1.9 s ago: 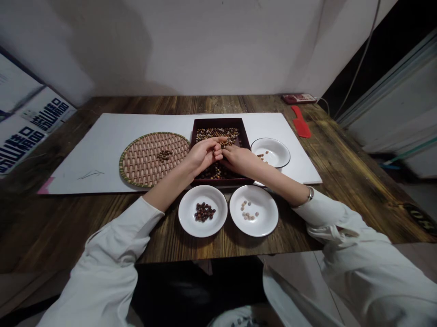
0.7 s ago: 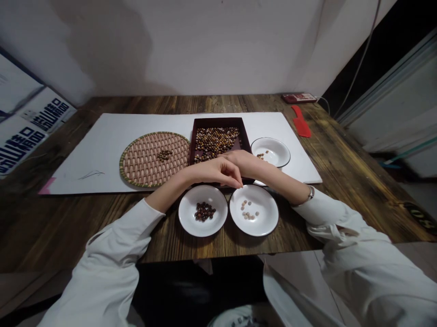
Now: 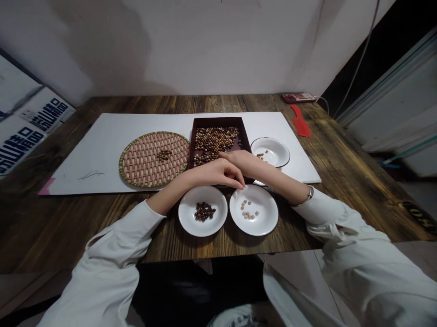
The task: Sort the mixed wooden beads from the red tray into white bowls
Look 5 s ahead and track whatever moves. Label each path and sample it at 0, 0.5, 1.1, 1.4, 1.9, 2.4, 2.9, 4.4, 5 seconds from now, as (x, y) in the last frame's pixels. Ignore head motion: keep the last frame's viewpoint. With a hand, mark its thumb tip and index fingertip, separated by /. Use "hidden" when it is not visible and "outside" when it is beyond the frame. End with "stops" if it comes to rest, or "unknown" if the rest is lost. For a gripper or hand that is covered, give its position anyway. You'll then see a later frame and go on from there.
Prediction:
pale wooden bead: (244, 189) (243, 193) (244, 194) (244, 194) (259, 207) (255, 215) stops
left hand: (245, 190)/(244, 188) (245, 195)/(244, 193) (244, 196)/(245, 192) (244, 197)/(245, 192) (244, 197)/(244, 192) (245, 191)/(245, 189) (236, 152)/(239, 163) (222, 144)/(226, 145) (222, 145)/(222, 145)

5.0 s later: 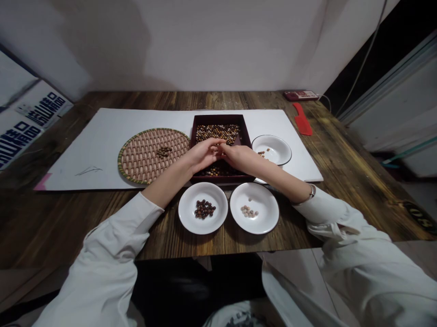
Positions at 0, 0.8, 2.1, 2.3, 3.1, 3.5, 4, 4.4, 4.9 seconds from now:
left hand: (223, 142)/(223, 142) (219, 149)/(221, 136) (216, 145)/(218, 129) (215, 144)/(215, 129) (215, 142)/(212, 131) (214, 142)/(212, 131) (209, 138)/(205, 129) (217, 143)/(217, 133) (238, 152)/(237, 149)
right hand: (224, 155)/(221, 150) (224, 154)/(219, 141) (224, 155)/(217, 139) (223, 156)/(216, 138) (222, 157)/(215, 136) (223, 157)/(215, 136) (223, 157)/(213, 139) (223, 161)/(223, 156) (224, 160)/(225, 162)

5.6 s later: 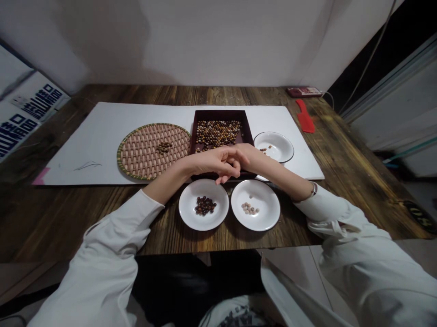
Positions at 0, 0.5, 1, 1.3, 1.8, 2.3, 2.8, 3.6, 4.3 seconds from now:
pale wooden bead: hidden (241, 181) (242, 182) (243, 183) (261, 209) (249, 195) stops
left hand: (240, 175)/(249, 164) (247, 176)/(248, 170) (248, 174)/(249, 177) (252, 172)/(251, 180) (254, 164)/(252, 178) (246, 152)/(250, 170) stops

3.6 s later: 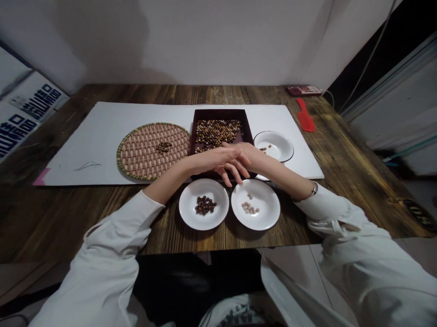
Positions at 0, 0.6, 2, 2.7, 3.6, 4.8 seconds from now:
left hand: (248, 150)/(250, 166) (248, 152)/(250, 167) (237, 135)/(241, 145) (223, 133)/(224, 133) (228, 142)/(234, 145) (224, 141)/(224, 139)
right hand: (223, 156)/(222, 154) (225, 154)/(222, 148) (226, 152)/(220, 153) (225, 153)/(223, 151) (221, 152)/(219, 149) (224, 140)/(223, 146)

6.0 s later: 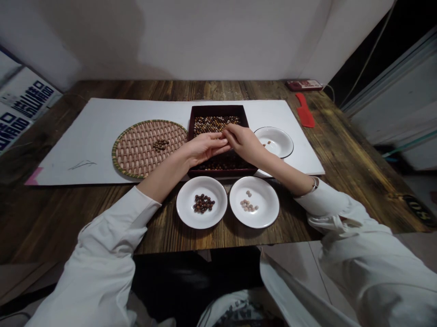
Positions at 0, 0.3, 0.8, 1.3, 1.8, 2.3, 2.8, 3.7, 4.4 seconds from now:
left hand: (228, 143)/(233, 137) (227, 143)/(233, 136) (218, 134)/(218, 121) (219, 142)/(223, 122) (222, 144)/(227, 131) (220, 149)/(226, 142) (215, 154)/(221, 148) (215, 153)/(221, 149) (214, 151)/(217, 147)
right hand: (224, 133)/(226, 141) (224, 133)/(226, 141) (220, 140)/(216, 136) (223, 139)/(218, 137) (223, 143)/(219, 140) (224, 148)/(216, 139) (223, 153)/(216, 147) (224, 155)/(218, 151) (223, 156)/(218, 151)

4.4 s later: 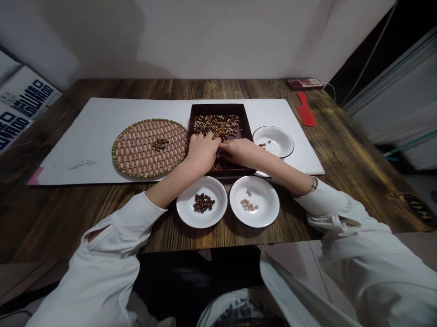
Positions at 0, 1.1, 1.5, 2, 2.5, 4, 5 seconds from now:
left hand: (214, 151)/(217, 146) (213, 153)/(219, 148) (214, 151)/(214, 145) (218, 154)/(218, 145) (220, 153)/(217, 151) (227, 148)/(220, 152) (229, 156)/(226, 152)
right hand: (223, 155)/(218, 151) (224, 154)/(216, 147) (224, 153)/(217, 147) (226, 152)/(219, 148) (223, 149)/(219, 145) (223, 133)/(221, 138) (221, 137)/(228, 134)

